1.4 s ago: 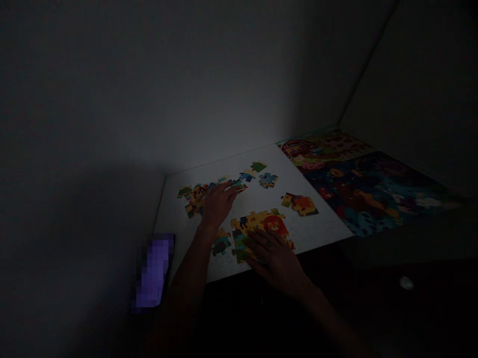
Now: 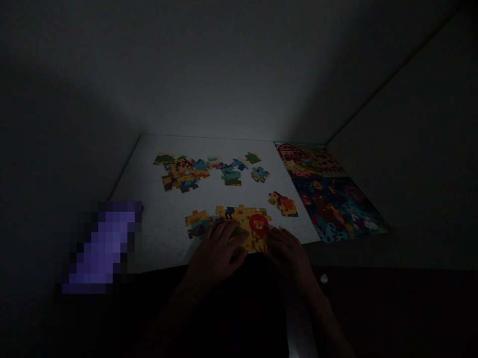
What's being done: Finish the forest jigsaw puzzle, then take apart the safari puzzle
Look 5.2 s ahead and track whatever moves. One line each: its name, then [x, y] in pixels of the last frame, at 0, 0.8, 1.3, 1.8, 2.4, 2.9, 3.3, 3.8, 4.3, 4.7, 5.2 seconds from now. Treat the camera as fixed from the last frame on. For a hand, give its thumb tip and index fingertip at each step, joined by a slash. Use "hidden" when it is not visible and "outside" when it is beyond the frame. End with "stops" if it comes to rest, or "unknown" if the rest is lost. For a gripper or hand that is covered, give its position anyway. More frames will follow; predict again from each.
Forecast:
red and yellow striped puzzle piece: [259, 244] [279, 202] [254, 187] stops
red lion face puzzle piece: [258, 223] [258, 223] [258, 223] [258, 223] [258, 223] [258, 223] [255, 223] [256, 219] [253, 190] [257, 185] [254, 194]
yellow and lime puzzle piece: hidden [244, 243] [244, 243] [234, 233] [215, 181] stops
left hand: [242, 249]/[247, 235] [245, 255]/[244, 232] [247, 251]/[243, 233] [233, 238]/[239, 226] [213, 188]/[220, 179] [229, 221]/[238, 207] [237, 230]/[242, 216] [237, 229]/[243, 217] [233, 231]/[238, 226] [227, 252]/[228, 235] [229, 256]/[232, 239]
right hand: [268, 251]/[264, 242] [278, 212]/[275, 207] [263, 198]/[253, 191] [252, 217]/[246, 211] [250, 220]/[246, 214] [251, 227]/[256, 205] [252, 227]/[256, 212] [254, 226]/[251, 212] [250, 195]/[250, 186] [249, 197]/[244, 191] [236, 223]/[230, 212]

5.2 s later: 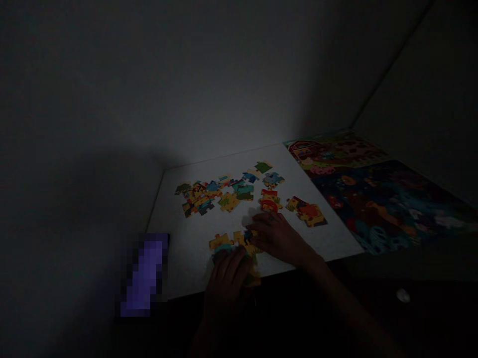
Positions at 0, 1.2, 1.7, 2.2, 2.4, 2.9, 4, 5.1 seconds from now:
green and yellow puzzle piece: [252, 276] [237, 210] [237, 211] [234, 214] stops
yellow puzzle piece: [259, 236] [259, 236] [259, 236] [263, 235] [263, 236] [263, 233] [266, 227] [265, 226]
left hand: [250, 280]/[251, 260] [232, 219]/[239, 205] [236, 232]/[245, 220] [247, 247]/[251, 233] [247, 247]/[252, 234] [247, 247]/[251, 234] [245, 245]/[251, 233] [240, 245]/[245, 234]
right hand: [253, 241]/[246, 230] [254, 240]/[246, 234] [268, 231]/[262, 222] [264, 247]/[266, 225] [264, 248]/[268, 227] [265, 248]/[269, 226] [264, 240]/[269, 219] [261, 239]/[262, 219]

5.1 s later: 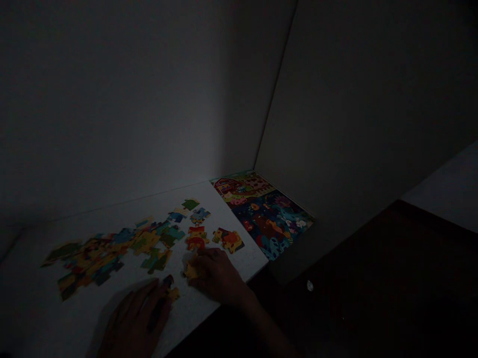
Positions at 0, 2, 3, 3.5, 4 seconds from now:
yellow and dark blue puzzle piece: [170, 287] [157, 292] stops
pile of colorful puzzle pieces: [93, 259] [95, 255] [129, 252] stops
left hand: [162, 308]/[170, 290] [109, 249]/[95, 244] [124, 255]/[120, 247] [121, 254]/[119, 247] [120, 255]/[119, 248]
right hand: [188, 288]/[190, 263] [208, 258]/[212, 240] [201, 263]/[206, 243] stops

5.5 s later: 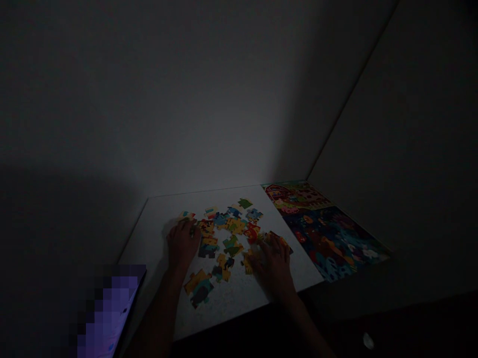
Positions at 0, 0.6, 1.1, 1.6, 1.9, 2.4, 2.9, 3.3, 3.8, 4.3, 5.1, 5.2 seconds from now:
yellow and dark blue puzzle piece: [223, 266] [223, 266] [223, 266] [223, 266] [226, 264] [229, 258] [236, 254] [236, 252] [237, 256] [241, 258] [250, 260] [252, 260]
yellow and teal puzzle section: [199, 288] [199, 288] [203, 287] [207, 285] [209, 275] [214, 268] hidden hidden hidden hidden hidden hidden
orange and red puzzle section: [279, 244] [279, 242] [276, 240] [275, 239] [275, 240] [274, 239] [275, 240] [269, 230] [256, 218] hidden hidden hidden
pile of colorful puzzle pieces: [209, 229] [214, 229] [218, 231] [218, 231] [219, 231] [221, 231] [227, 231] [226, 229] [228, 227] stops
left hand: [196, 228]/[196, 222] [199, 241]/[196, 229] unknown
right hand: [251, 257]/[257, 240] [249, 255]/[256, 238] [247, 254]/[256, 236] [250, 258]/[259, 236] [261, 259]/[273, 238] [258, 260]/[268, 238] [258, 258]/[268, 238] [252, 243]/[264, 228] [243, 230]/[253, 216] [241, 226]/[243, 214] [247, 231]/[247, 220] [249, 235]/[249, 224]

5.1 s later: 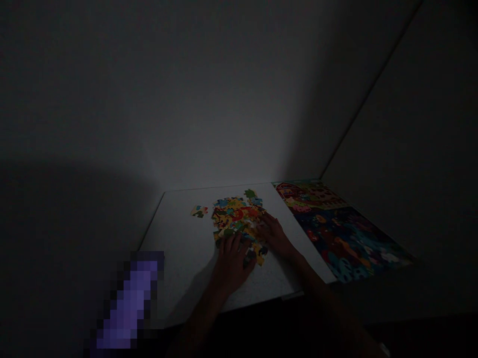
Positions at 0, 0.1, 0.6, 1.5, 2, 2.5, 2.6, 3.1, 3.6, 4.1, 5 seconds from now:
left hand: [252, 257]/[250, 242] [254, 257]/[252, 242] [262, 253]/[265, 236] [233, 219]/[228, 209] [233, 220]/[228, 210] [233, 220]/[228, 210] [233, 220]/[228, 210] [233, 222]/[228, 213] [233, 229]/[228, 218] [233, 232]/[228, 220] [233, 235]/[229, 222]
right hand: [257, 226]/[257, 216] [259, 230]/[259, 220] [264, 253]/[267, 235] [258, 258]/[265, 236] [259, 257]/[264, 237] [259, 257]/[264, 237] [259, 257]/[265, 237] [259, 254]/[266, 235] [260, 252]/[268, 235] [261, 251]/[270, 234] [264, 242]/[272, 229]

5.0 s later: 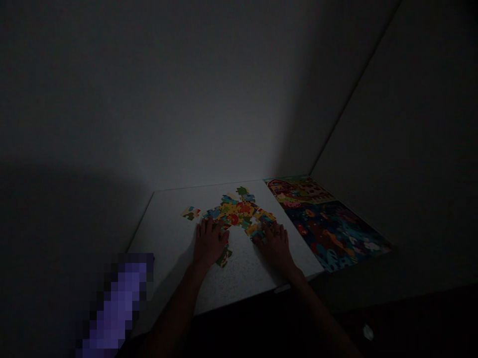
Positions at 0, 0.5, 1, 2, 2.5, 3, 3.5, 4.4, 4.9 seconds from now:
pile of colorful puzzle pieces: [236, 216] [237, 215] [236, 215] [231, 213] [227, 213] [227, 213] [229, 214] [227, 218] [223, 220]
left hand: [225, 232]/[221, 220] [225, 233]/[221, 221] [226, 234]/[221, 222] [236, 240]/[228, 227] [237, 237]/[230, 224] [245, 226]/[240, 214] [237, 211]/[236, 204] [232, 234]/[229, 221] [241, 241]/[234, 223]
right hand: [255, 239]/[264, 225] [255, 238]/[263, 224] [254, 237]/[261, 223] [238, 230]/[243, 217] [247, 235]/[243, 223] [243, 257]/[251, 231] [247, 237]/[252, 223] [243, 214]/[251, 204] [234, 211]/[240, 201]

